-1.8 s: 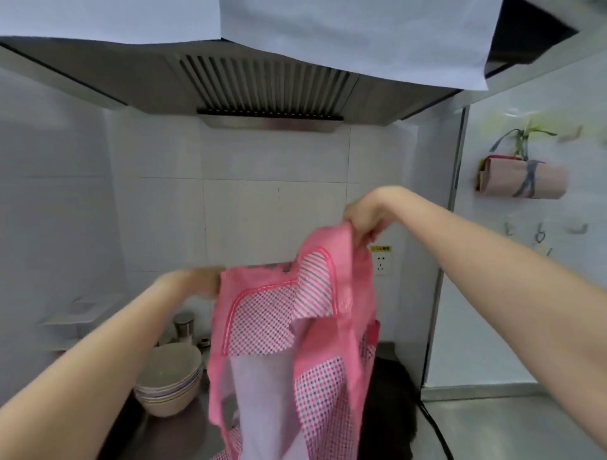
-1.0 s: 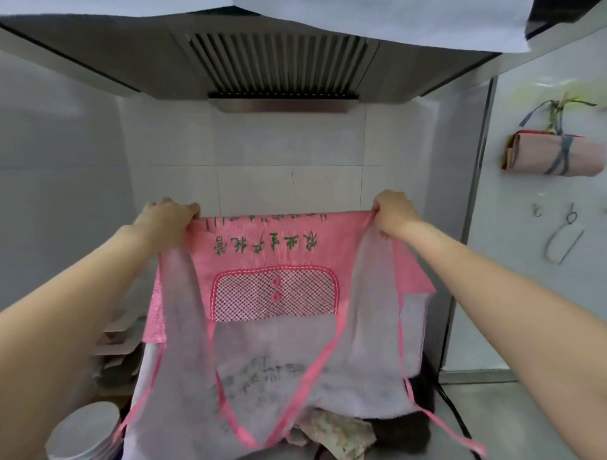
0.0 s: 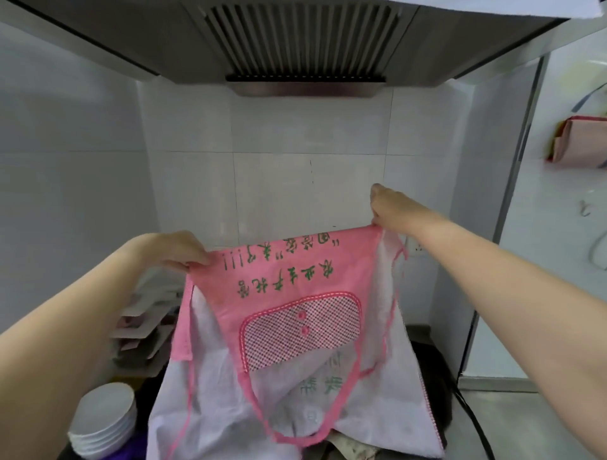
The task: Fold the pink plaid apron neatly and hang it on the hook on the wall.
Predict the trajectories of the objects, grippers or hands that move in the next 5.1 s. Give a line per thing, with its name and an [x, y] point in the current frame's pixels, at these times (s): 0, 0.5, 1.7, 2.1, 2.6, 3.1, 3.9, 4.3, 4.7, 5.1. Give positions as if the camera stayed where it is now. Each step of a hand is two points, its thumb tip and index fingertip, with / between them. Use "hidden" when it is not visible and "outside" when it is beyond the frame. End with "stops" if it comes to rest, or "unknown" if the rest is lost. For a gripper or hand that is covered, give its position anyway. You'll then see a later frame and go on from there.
pink plaid apron: [294, 346] [311, 341] [351, 424] [359, 437] [359, 449] [358, 452] outside [365, 458] [365, 449] [357, 445]
left hand: [214, 260]/[208, 264] [222, 259]/[222, 256] outside outside outside outside outside outside [259, 453]/outside [264, 458]/outside
right hand: [381, 215]/[377, 208] [379, 231]/[382, 231] [277, 358]/[263, 350] outside outside outside outside/[284, 453] outside [278, 454]/[281, 456] [321, 415]/[328, 414]

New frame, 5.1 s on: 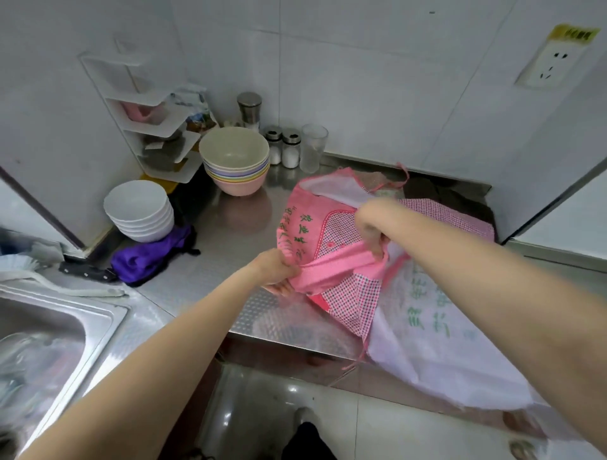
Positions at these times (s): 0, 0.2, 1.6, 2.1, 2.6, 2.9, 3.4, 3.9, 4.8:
pink plaid apron: [398, 280] [385, 259] [397, 269] [394, 274] [385, 277] [379, 274] [370, 273] [375, 283] [382, 279]
left hand: [298, 270]/[293, 283] [297, 279]/[291, 294] [305, 287]/[310, 257] [273, 333]/[306, 288] [258, 261]/[266, 251] [224, 271]/[222, 262] [246, 320]/[247, 311] [240, 327]/[238, 324] [312, 248]/[319, 241]
right hand: [365, 247]/[374, 248] [302, 173]/[294, 168] [344, 298]/[350, 262] [359, 335]/[379, 278] [317, 329]/[301, 279] [307, 291]/[290, 269] [257, 305]/[260, 309] [264, 322]/[269, 279] [376, 251]/[353, 227]

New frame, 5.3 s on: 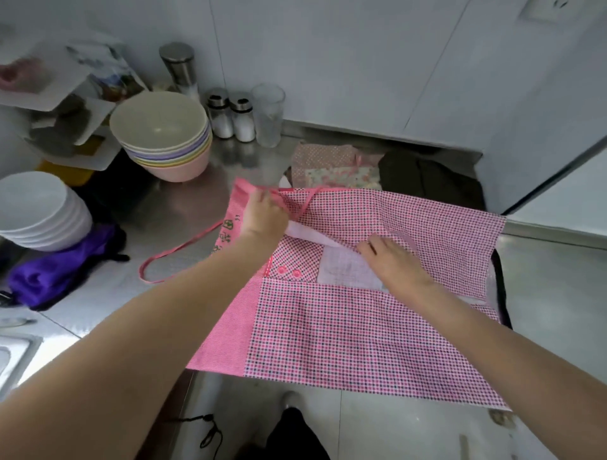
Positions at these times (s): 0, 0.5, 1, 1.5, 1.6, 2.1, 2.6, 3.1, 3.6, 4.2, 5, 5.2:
pink plaid apron: [360, 289] [347, 291] [342, 297] [334, 281] [332, 279] [329, 286] [325, 285] [325, 283] [355, 292] [355, 300] [351, 281] [356, 294]
left hand: [276, 215]/[279, 204] [206, 260]/[213, 242] [221, 226]/[222, 234] [232, 240]/[216, 241] [231, 235]/[214, 241] [225, 243]/[221, 253] [215, 250]/[219, 254] [209, 243]/[211, 248] [296, 236]/[325, 200] [309, 205]/[326, 188] [294, 176]/[289, 169] [261, 202]/[264, 192]
right hand: [381, 268]/[357, 242] [364, 295]/[358, 278] [290, 188]/[292, 193] [294, 185]/[296, 180] [291, 187]/[293, 180] [256, 187]/[259, 185] [232, 203]/[235, 207] [254, 190]/[227, 175] [332, 229]/[335, 199] [407, 209]/[408, 191] [431, 205]/[428, 203] [458, 221]/[449, 224]

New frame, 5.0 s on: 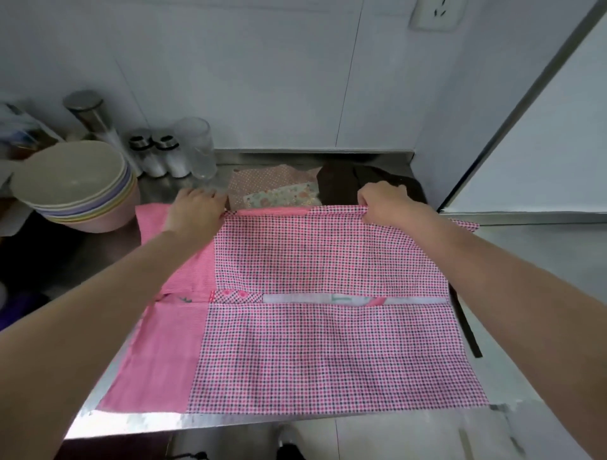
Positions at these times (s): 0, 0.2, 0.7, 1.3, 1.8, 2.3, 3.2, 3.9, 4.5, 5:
pink plaid apron: [299, 304] [300, 319] [303, 363] [298, 362] [301, 365] [300, 368] [298, 358] [311, 278] [314, 261] [315, 266]
left hand: [222, 208]/[216, 201] [186, 241]/[186, 231] [157, 364]/[173, 351] [138, 376]/[155, 354] [129, 381]/[145, 357] [128, 416]/[133, 400] [117, 413]/[104, 416] [212, 245]/[217, 237] [264, 247]/[265, 254] [263, 298]/[261, 303]
right hand: [364, 214]/[361, 211] [386, 226]/[378, 230] [375, 372]/[363, 363] [309, 415]/[303, 380] [202, 407]/[210, 391] [207, 414]/[211, 416] [228, 309]/[231, 295] [325, 188]/[321, 181] [342, 176]/[351, 168] [368, 300]/[380, 292]

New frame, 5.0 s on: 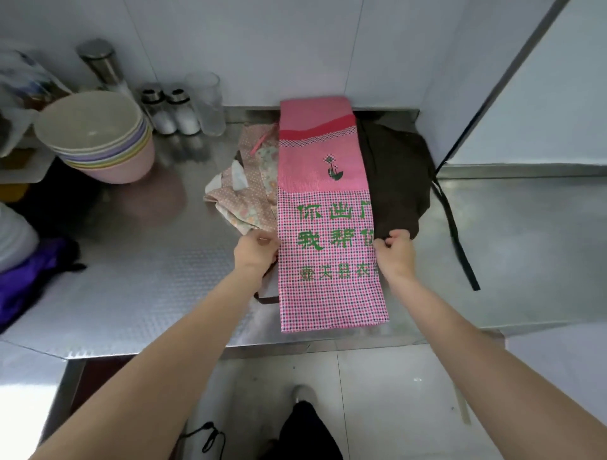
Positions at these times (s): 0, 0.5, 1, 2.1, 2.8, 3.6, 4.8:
pink plaid apron: [327, 209] [325, 212] [326, 215] [326, 218] [323, 224] [320, 224] [321, 210]
left hand: [280, 238]/[278, 242] [280, 256]/[285, 257] [284, 262]/[284, 263] [274, 272]/[276, 263] [275, 309]/[279, 306] [273, 299]/[272, 310] [277, 288]/[277, 269]
right hand: [377, 239]/[388, 234] [359, 259]/[352, 268] [358, 270]/[353, 271] [351, 285]/[341, 262] [349, 296]/[361, 313] [347, 287]/[349, 294] [358, 282]/[354, 280]

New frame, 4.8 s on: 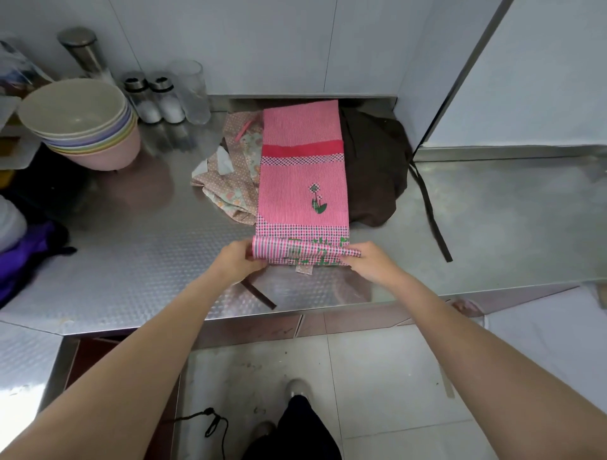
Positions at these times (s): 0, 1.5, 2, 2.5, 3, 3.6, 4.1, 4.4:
pink plaid apron: [303, 190] [298, 215] [302, 223] [300, 237] [300, 233] [300, 247] [308, 256] [308, 256]
left hand: [263, 264]/[263, 247] [290, 291]/[292, 249] [257, 284]/[253, 259] [254, 272]/[242, 260] [285, 299]/[292, 258] [258, 274]/[250, 274] [275, 282]/[258, 249] [274, 273]/[266, 237]
right hand: [339, 256]/[336, 255] [310, 302]/[315, 248] [338, 270]/[334, 270] [348, 260]/[348, 269] [315, 303]/[318, 253] [331, 269]/[335, 274] [351, 260]/[354, 273] [352, 260]/[354, 270]

